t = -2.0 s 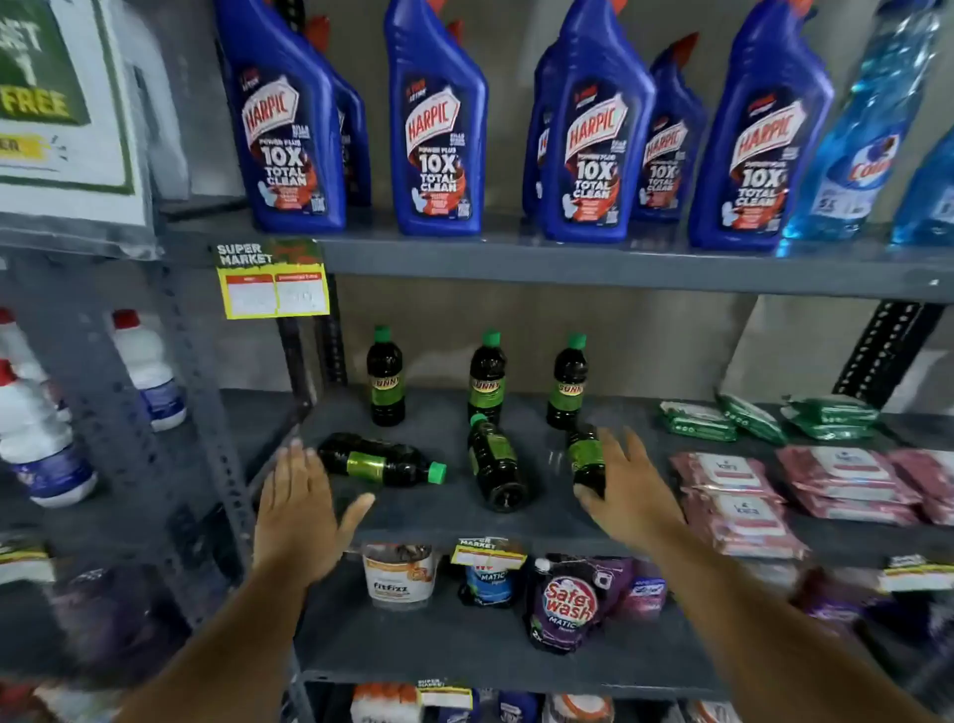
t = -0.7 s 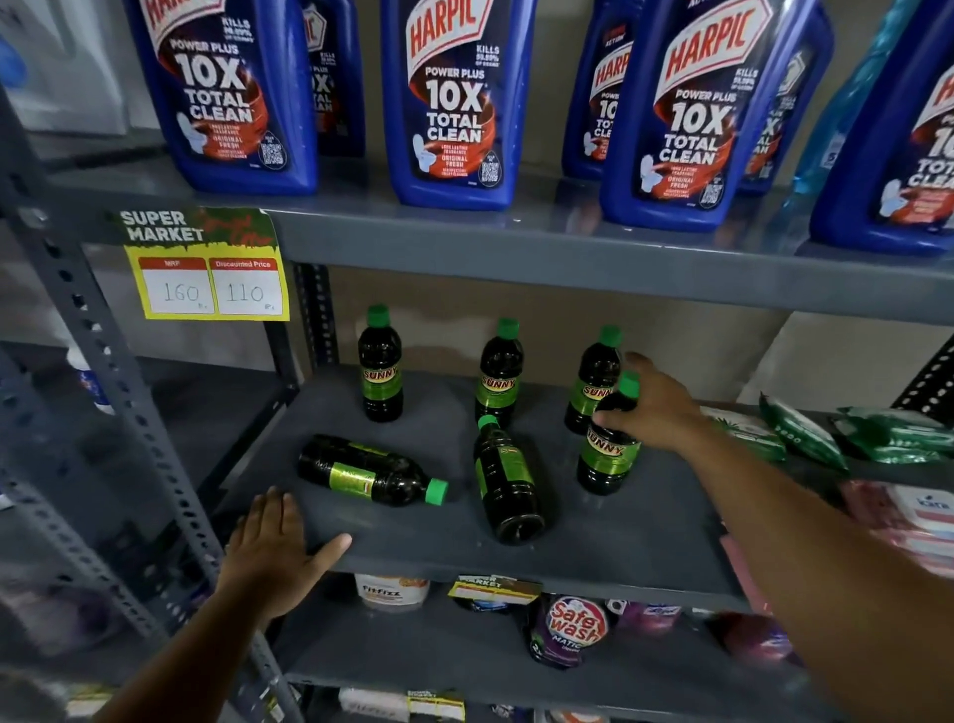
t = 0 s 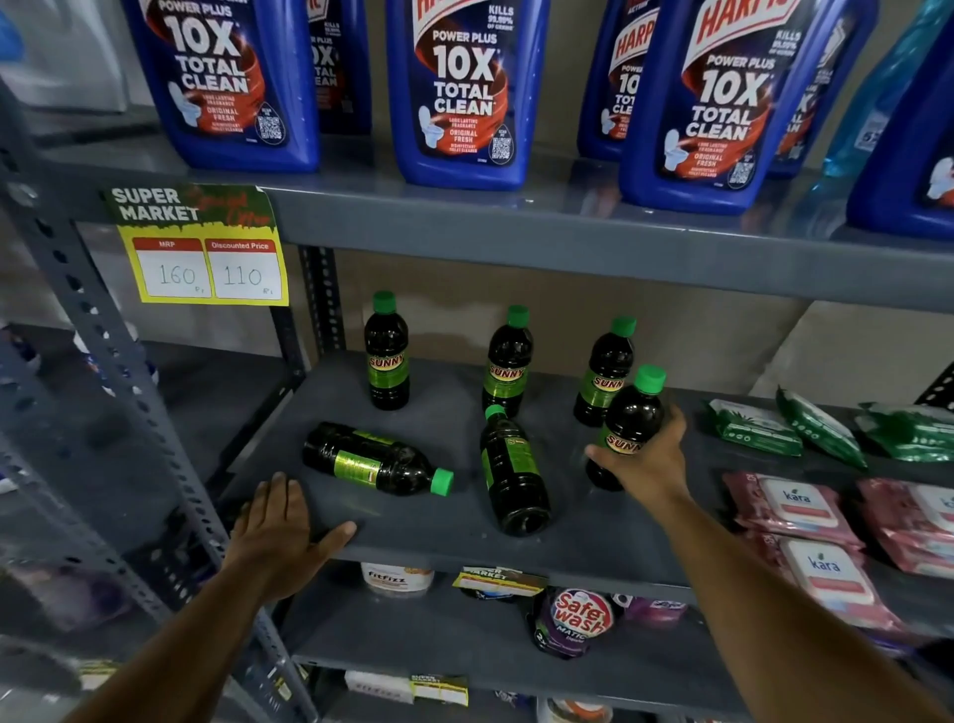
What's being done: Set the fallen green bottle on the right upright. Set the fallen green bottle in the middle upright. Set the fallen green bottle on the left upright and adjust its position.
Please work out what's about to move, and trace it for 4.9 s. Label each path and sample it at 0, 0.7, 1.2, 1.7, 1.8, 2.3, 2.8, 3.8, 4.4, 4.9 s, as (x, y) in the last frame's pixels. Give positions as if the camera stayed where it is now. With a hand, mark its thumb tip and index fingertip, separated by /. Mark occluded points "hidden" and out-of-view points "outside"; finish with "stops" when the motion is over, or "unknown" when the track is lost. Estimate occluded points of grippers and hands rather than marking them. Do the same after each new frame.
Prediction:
dark bottle with green cap and label: (513, 473) (506, 464) (531, 422) (522, 429) (523, 431) (512, 432) stops
dark bottle with green cap and label: (373, 461) (373, 461) (373, 461) (373, 461) (373, 461) (373, 461) (373, 461) (376, 451) (406, 435) (398, 435)
left hand: (349, 523)/(289, 478) (353, 523)/(293, 477) (350, 520)/(290, 473) (349, 520)/(287, 474) (351, 523)/(290, 476) (350, 523)/(291, 474) (353, 534)/(288, 472) (315, 500)/(297, 462) (322, 503)/(306, 464) (324, 495)/(310, 462)
right hand: (590, 447)/(664, 403) (478, 485)/(525, 453) (487, 452)/(551, 417) (499, 471)/(539, 418) (494, 470)/(533, 423) (481, 484)/(523, 437) (480, 475)/(536, 432) (425, 467)/(428, 442) (382, 442)/(409, 373) (374, 490)/(402, 432)

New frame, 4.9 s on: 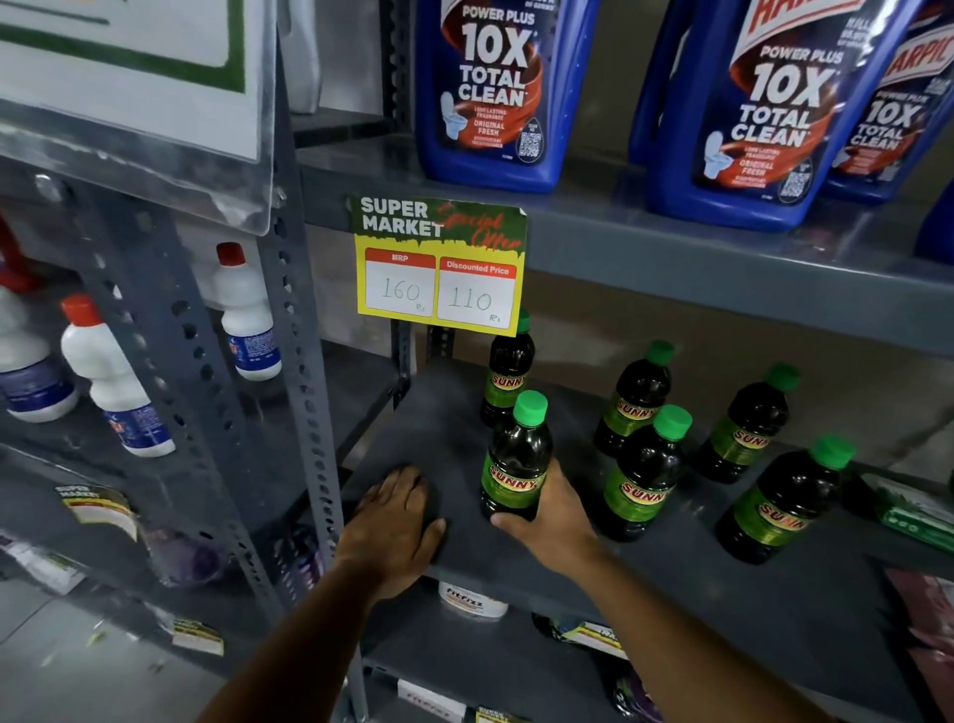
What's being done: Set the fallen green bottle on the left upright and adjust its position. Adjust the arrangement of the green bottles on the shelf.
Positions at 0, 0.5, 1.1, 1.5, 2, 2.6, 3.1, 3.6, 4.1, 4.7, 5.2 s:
dark bottle with green cap and label: (781, 504) (781, 504) (781, 504) (781, 504) (781, 504) (781, 504) (781, 504) (781, 504) (781, 504) (783, 495) (789, 521)
dark bottle with green cap and label: (641, 477) (641, 477) (641, 477) (641, 477) (641, 477) (641, 477) (641, 477) (632, 484) (629, 520) stops
dark bottle with green cap and label: (516, 462) (498, 455) (498, 455) (483, 482) (469, 506) stops
right hand: (491, 519)/(522, 461) (482, 511)/(508, 463) (478, 510)/(505, 468) (468, 538)/(498, 499) (457, 565)/(485, 517) (460, 559)/(488, 509) (577, 515)/(661, 493) (585, 529)/(638, 495) (578, 566)/(636, 524) (712, 517)/(801, 489) (724, 552)/(783, 537)

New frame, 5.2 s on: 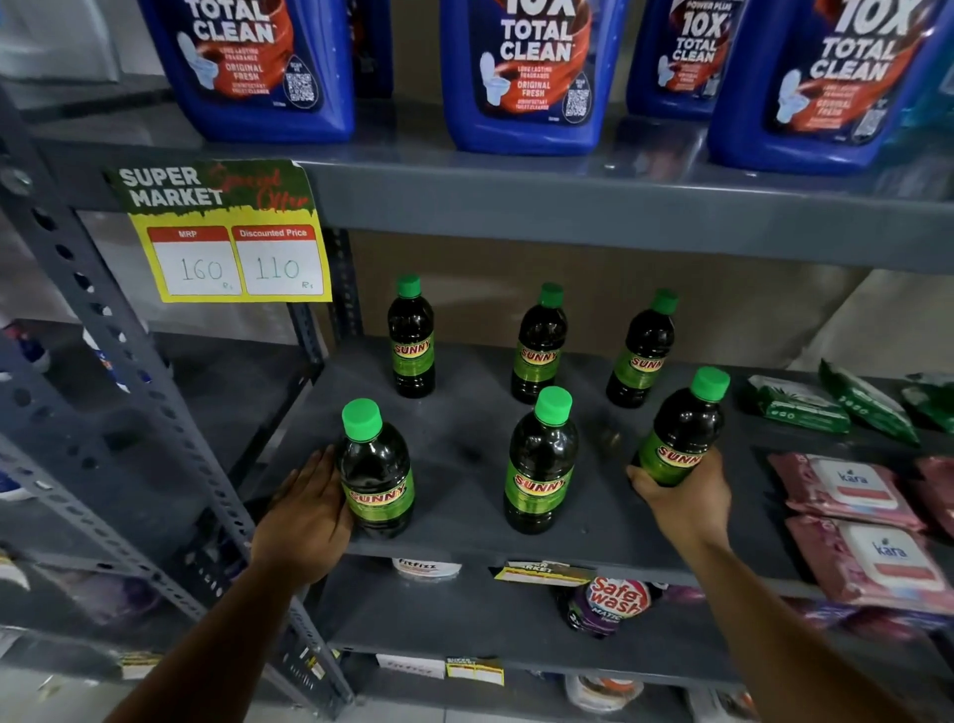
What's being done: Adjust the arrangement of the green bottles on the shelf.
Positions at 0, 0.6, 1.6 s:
dark bottle with green cap and label: (681, 434) (688, 472) (680, 476)
right hand: (631, 472)/(679, 449) (631, 509)/(687, 483) (501, 526)/(543, 480)

